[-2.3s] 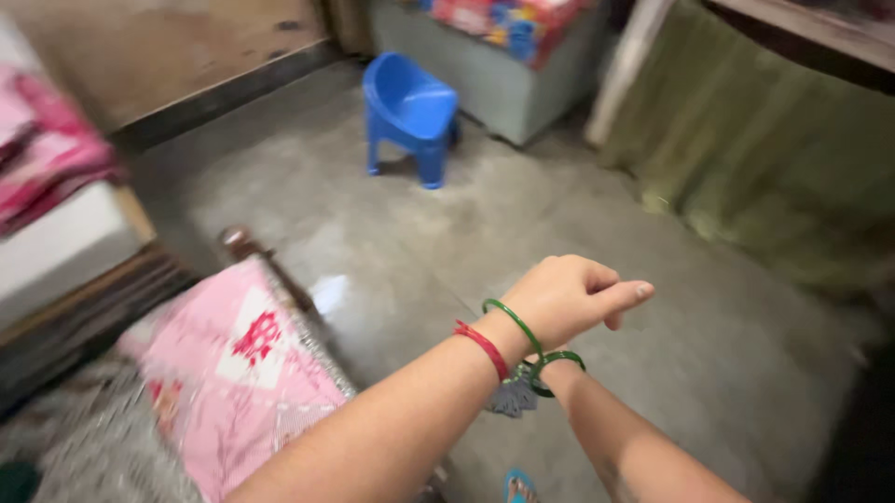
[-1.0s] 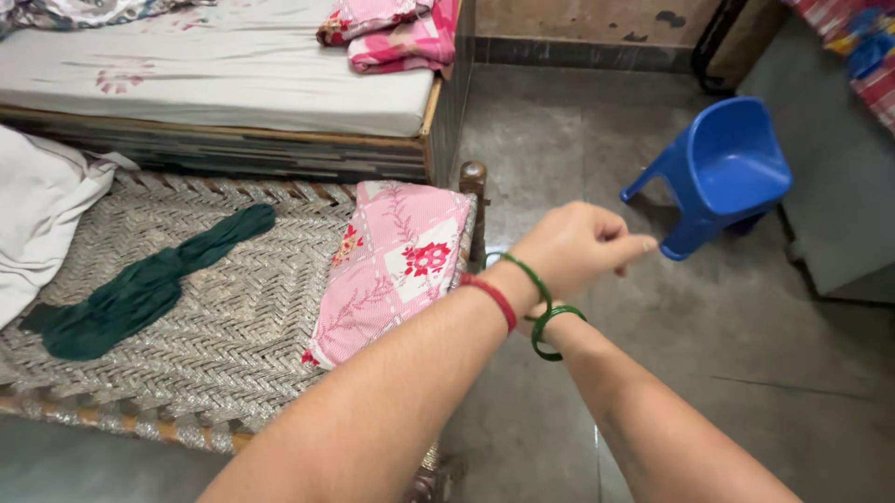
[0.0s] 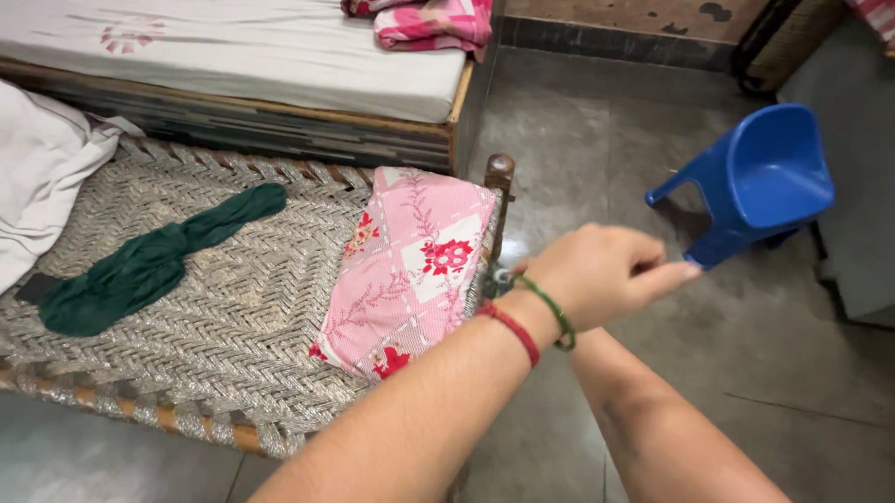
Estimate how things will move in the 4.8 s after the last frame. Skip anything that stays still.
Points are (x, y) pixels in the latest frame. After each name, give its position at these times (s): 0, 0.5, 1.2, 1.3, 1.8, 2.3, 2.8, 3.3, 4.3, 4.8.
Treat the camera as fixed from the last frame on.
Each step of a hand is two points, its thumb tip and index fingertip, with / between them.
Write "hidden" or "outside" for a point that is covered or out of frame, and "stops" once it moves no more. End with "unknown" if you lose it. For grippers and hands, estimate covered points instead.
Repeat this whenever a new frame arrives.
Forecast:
grey string mop with metal handle: (501, 279) (520, 341) outside outside outside outside outside outside outside outside
left hand: (694, 270)/(642, 288) (652, 228)/(611, 267) outside outside outside unknown
right hand: (503, 285)/(513, 272) (504, 300)/(515, 287) outside outside outside outside outside outside outside outside

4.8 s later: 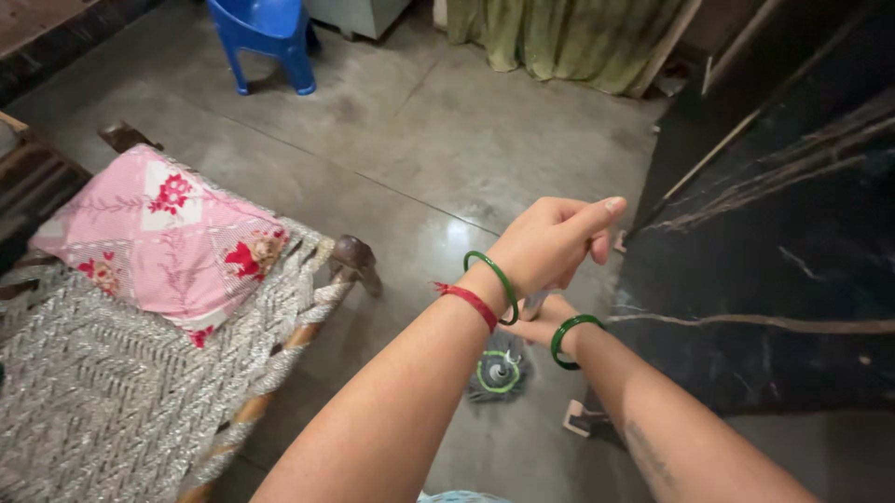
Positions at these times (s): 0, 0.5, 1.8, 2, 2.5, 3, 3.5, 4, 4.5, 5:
grey string mop with metal handle: (510, 356) (591, 454) (506, 369) (540, 351) (551, 458) (518, 502) outside outside outside outside
left hand: (617, 199)/(594, 256) (765, 306)/(715, 354) (725, 380)/(681, 388) (727, 369)/(681, 386) (729, 409)/(667, 434) (717, 461)/(650, 473) outside outside outside outside
right hand: (500, 324)/(507, 324) (581, 394)/(592, 405) (577, 355)/(592, 361) (672, 359)/(671, 381) (563, 392)/(576, 363) (543, 443)/(555, 445) (597, 488)/(605, 490) outside outside/(796, 488) (685, 445)/(692, 416)

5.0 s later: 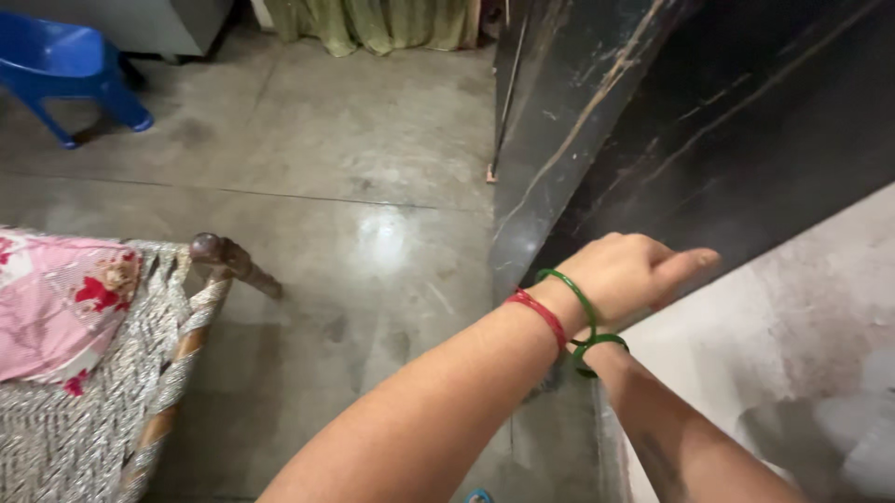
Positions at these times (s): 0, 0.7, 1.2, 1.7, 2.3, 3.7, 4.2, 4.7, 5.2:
grey string mop with metal handle: (551, 377) (592, 376) (558, 383) (436, 404) (257, 479) outside outside outside (173, 469)
left hand: (711, 262)/(662, 304) (739, 285)/(690, 323) (712, 287)/(651, 335) (524, 303)/(500, 349) (280, 373)/(277, 412) (515, 408)/(494, 459) (152, 481)/outside (98, 502)/(152, 489) (280, 364)/(300, 350)
right hand: (539, 301)/(543, 277) (620, 314)/(628, 305) (552, 318)/(551, 311) (425, 340)/(428, 318) (288, 394)/(297, 351) (468, 434)/(485, 413) (250, 435)/(256, 398) outside (247, 416)/(248, 407)

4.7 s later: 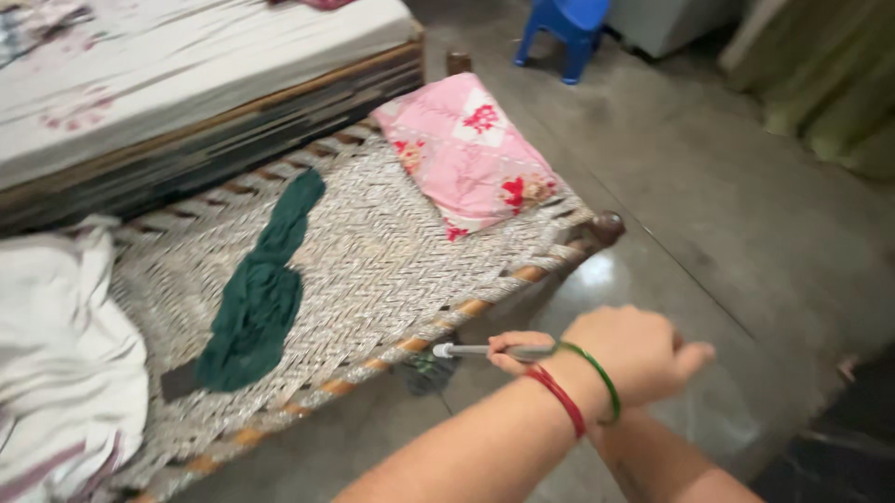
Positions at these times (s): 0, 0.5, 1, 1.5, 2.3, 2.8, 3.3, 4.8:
grey string mop with metal handle: (461, 349) (571, 339) (614, 334) (477, 422) outside (373, 477) (586, 411) outside
left hand: (709, 354)/(676, 365) (827, 378)/(798, 371) (766, 344)/(741, 371) (667, 422)/(633, 421) outside (499, 499)/outside (801, 484)/(752, 487) outside
right hand: (498, 363)/(499, 353) (601, 348)/(595, 340) (658, 303)/(621, 323) (536, 385)/(508, 400) outside (399, 470)/(400, 453) (580, 408)/(586, 400) outside

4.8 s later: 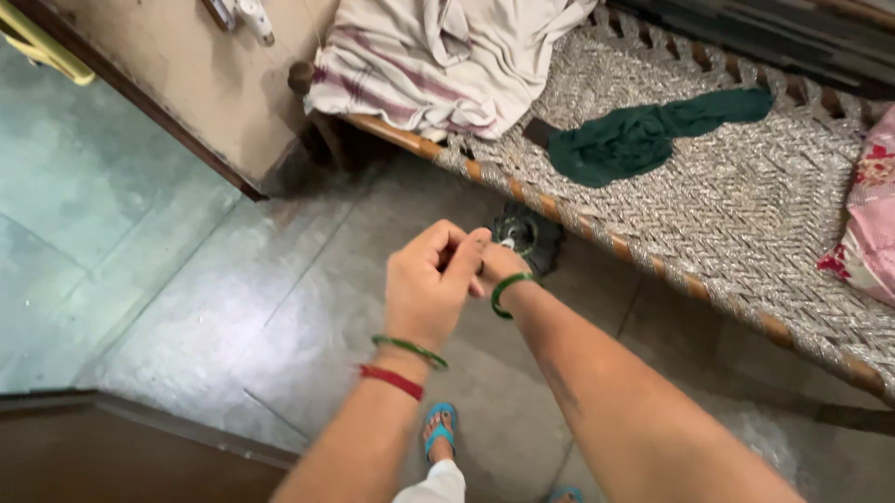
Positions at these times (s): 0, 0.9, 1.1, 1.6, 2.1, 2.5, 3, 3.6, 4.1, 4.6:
grey string mop with metal handle: (508, 242) (816, 425) (809, 445) (627, 344) (410, 203) (370, 170) (405, 174) (318, 125) (472, 188) (443, 166)
left hand: (486, 242)/(481, 261) (808, 419)/(787, 451) (811, 413)/(784, 445) (605, 275)/(573, 313) (317, 171)/(321, 220) (243, 171)/(272, 208) (270, 124)/(286, 155) (233, 126)/(255, 152) (345, 138)/(364, 170) (300, 101)/(321, 135)
right hand: (470, 258)/(472, 265) (717, 416)/(718, 418) (715, 429)/(720, 426) (563, 329)/(568, 330) (380, 235)/(379, 236) (371, 229)/(372, 226) (398, 219)/(401, 218) (337, 179)/(350, 186) (471, 229)/(472, 233) (427, 209)/(428, 208)

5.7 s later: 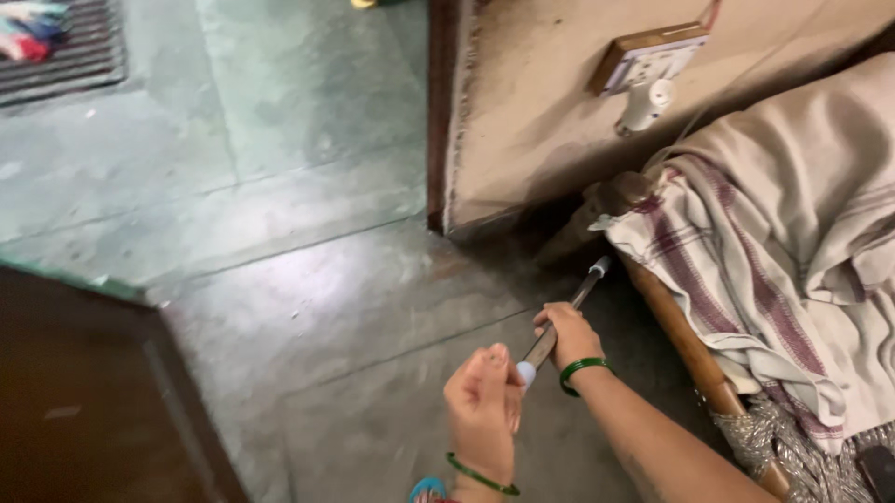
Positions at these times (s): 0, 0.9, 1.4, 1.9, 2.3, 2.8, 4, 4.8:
grey string mop with metal handle: (583, 289) (578, 275) (602, 362) (785, 422) (820, 452) (751, 419) outside (526, 409)
left hand: (496, 354)/(514, 388) (506, 320)/(523, 349) (584, 481)/outside outside outside outside unknown
right hand: (548, 334)/(542, 324) (561, 302)/(557, 299) (568, 377)/(557, 384) (643, 397)/(632, 404) (632, 391)/(625, 391) (557, 366)/(557, 360) (477, 403)/(493, 377) (464, 387)/(461, 374)

